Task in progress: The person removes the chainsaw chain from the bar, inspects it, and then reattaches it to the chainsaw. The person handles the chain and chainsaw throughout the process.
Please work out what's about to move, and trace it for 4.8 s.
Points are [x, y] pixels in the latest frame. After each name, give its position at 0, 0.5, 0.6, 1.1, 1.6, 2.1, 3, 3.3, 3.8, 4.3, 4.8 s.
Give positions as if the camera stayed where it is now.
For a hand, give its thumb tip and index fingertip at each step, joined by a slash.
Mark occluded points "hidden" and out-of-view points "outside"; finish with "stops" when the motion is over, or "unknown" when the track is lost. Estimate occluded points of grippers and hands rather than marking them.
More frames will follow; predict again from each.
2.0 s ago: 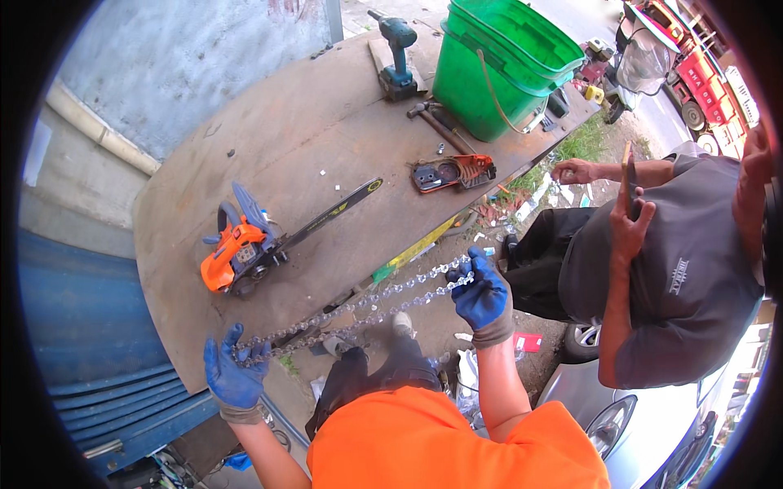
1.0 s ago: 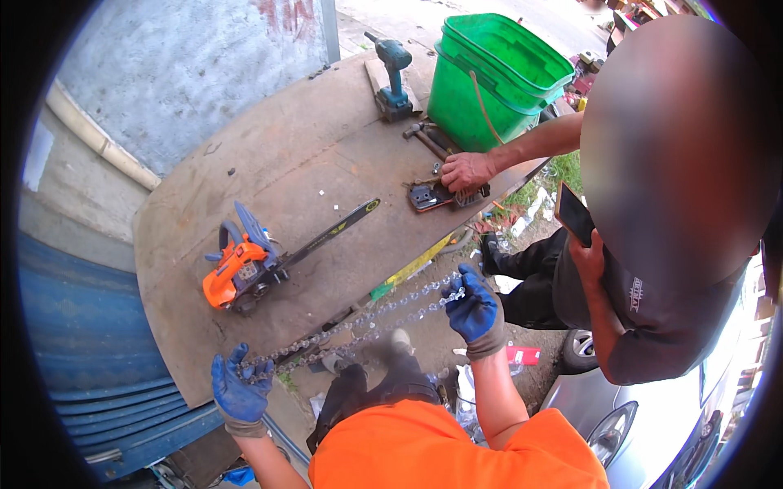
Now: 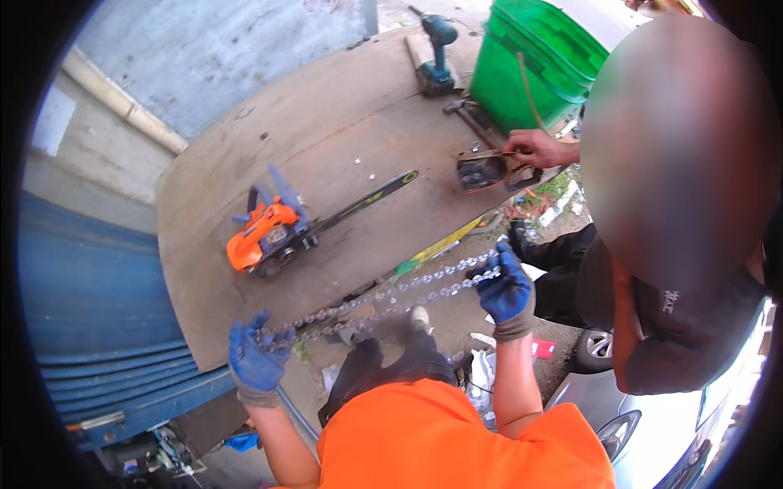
metal chainsaw chain loop: [382, 303] [376, 304] [378, 304] [378, 302] [378, 303] [391, 319] [413, 326] [413, 328] [436, 313] [461, 304] [462, 298]
left hand: [236, 326]/[263, 317] [234, 326]/[263, 316] [235, 326]/[264, 315] [236, 324]/[266, 313] [234, 328]/[269, 314] [259, 411]/[284, 344] [293, 382]/[286, 367] [281, 416]/[289, 368] [347, 389]/[346, 357] [359, 364]/[365, 344] [375, 382]/[382, 358]
right hand: [506, 261]/[499, 246] [510, 257]/[502, 241] [511, 256]/[503, 240] [517, 246]/[506, 235] [518, 238]/[509, 225] [539, 233]/[532, 215] [559, 239]/[557, 223] [560, 243]/[558, 224] [572, 222]/[568, 198] [591, 215]/[587, 189] [598, 218]/[596, 200]

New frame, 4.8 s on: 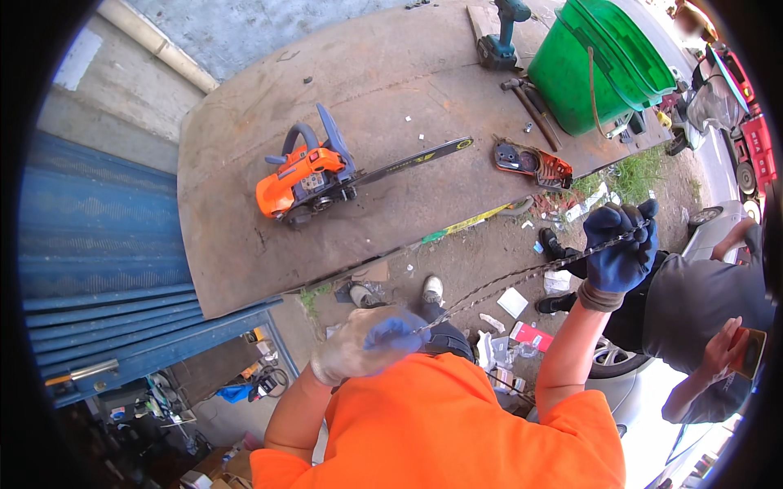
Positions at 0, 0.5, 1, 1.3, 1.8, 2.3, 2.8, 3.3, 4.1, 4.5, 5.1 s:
metal chainsaw chain loop: [520, 276] [523, 289] [512, 297] [511, 299] [510, 292] [496, 294] [465, 275] [387, 274] [307, 294] [332, 293] [333, 284]
left hand: [410, 354]/[421, 328] [417, 347]/[431, 318] [413, 358]/[416, 328] [413, 362]/[414, 331] [400, 355]/[404, 327] [398, 349]/[399, 322] [360, 317]/[367, 302] [295, 286]/[316, 267] [257, 292]/[279, 270] [266, 284]/[288, 260] [252, 271]/[289, 248]
right hand: [652, 225]/[655, 207] [656, 233]/[658, 216] [642, 250]/[645, 240] [640, 250]/[642, 243] [636, 247]/[637, 237] [628, 247]/[629, 238] [599, 228]/[590, 205] [444, 232]/[436, 221] [326, 244]/[307, 237] [344, 232]/[320, 224] [344, 227]/[333, 222]

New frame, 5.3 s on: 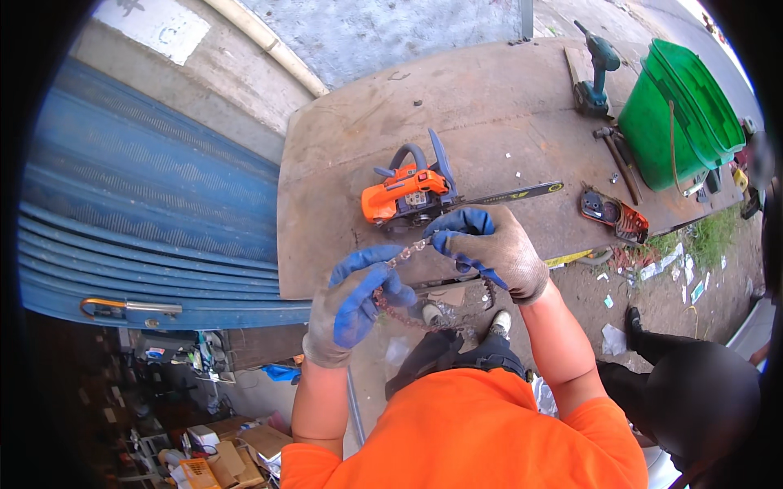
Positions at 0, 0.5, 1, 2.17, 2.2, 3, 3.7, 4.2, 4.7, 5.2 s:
metal chainsaw chain loop: [428, 284] [397, 267] [304, 257] [325, 242] stops
left hand: [371, 270]/[394, 253] [365, 274]/[377, 260] [300, 262]/[309, 254] [314, 298]/[313, 295] [312, 303]/[311, 300] [431, 420]/[437, 417] [414, 445]/[415, 441] [388, 464]/[391, 460] [370, 465]/[374, 459] [360, 461]/[357, 460]
right hand: [445, 242]/[436, 235] [407, 243]/[400, 239] [327, 264]/[319, 246] [329, 228]/[333, 214] [329, 232]/[336, 219] [336, 313]/[332, 309] [278, 409]/[277, 403] [256, 435]/[258, 431] [251, 426]/[253, 422] [251, 425]/[253, 427]

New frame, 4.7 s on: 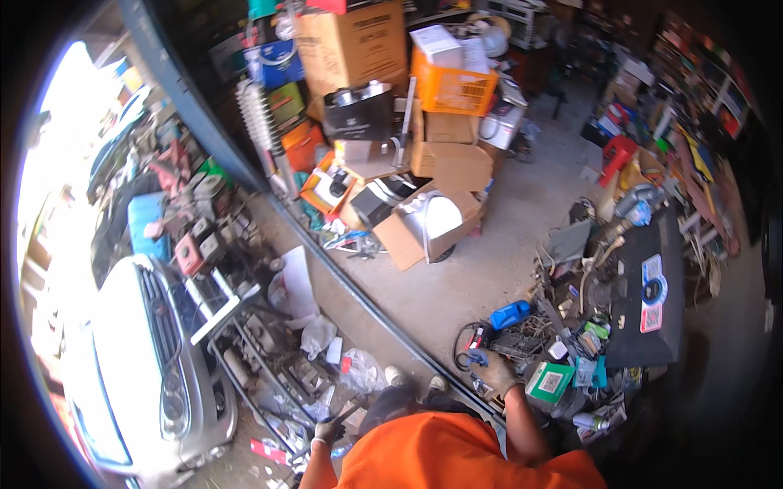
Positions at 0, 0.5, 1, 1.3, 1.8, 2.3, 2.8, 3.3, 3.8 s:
left hand: [339, 417]/[342, 421] [347, 425]/[349, 429] [367, 447]/[368, 447] [384, 473]/[390, 475] outside outside outside outside outside
right hand: [469, 364]/[474, 355] [474, 343]/[472, 334] [460, 352]/[458, 345] [441, 354]/[436, 344] [371, 431]/[367, 424] outside outside outside unknown

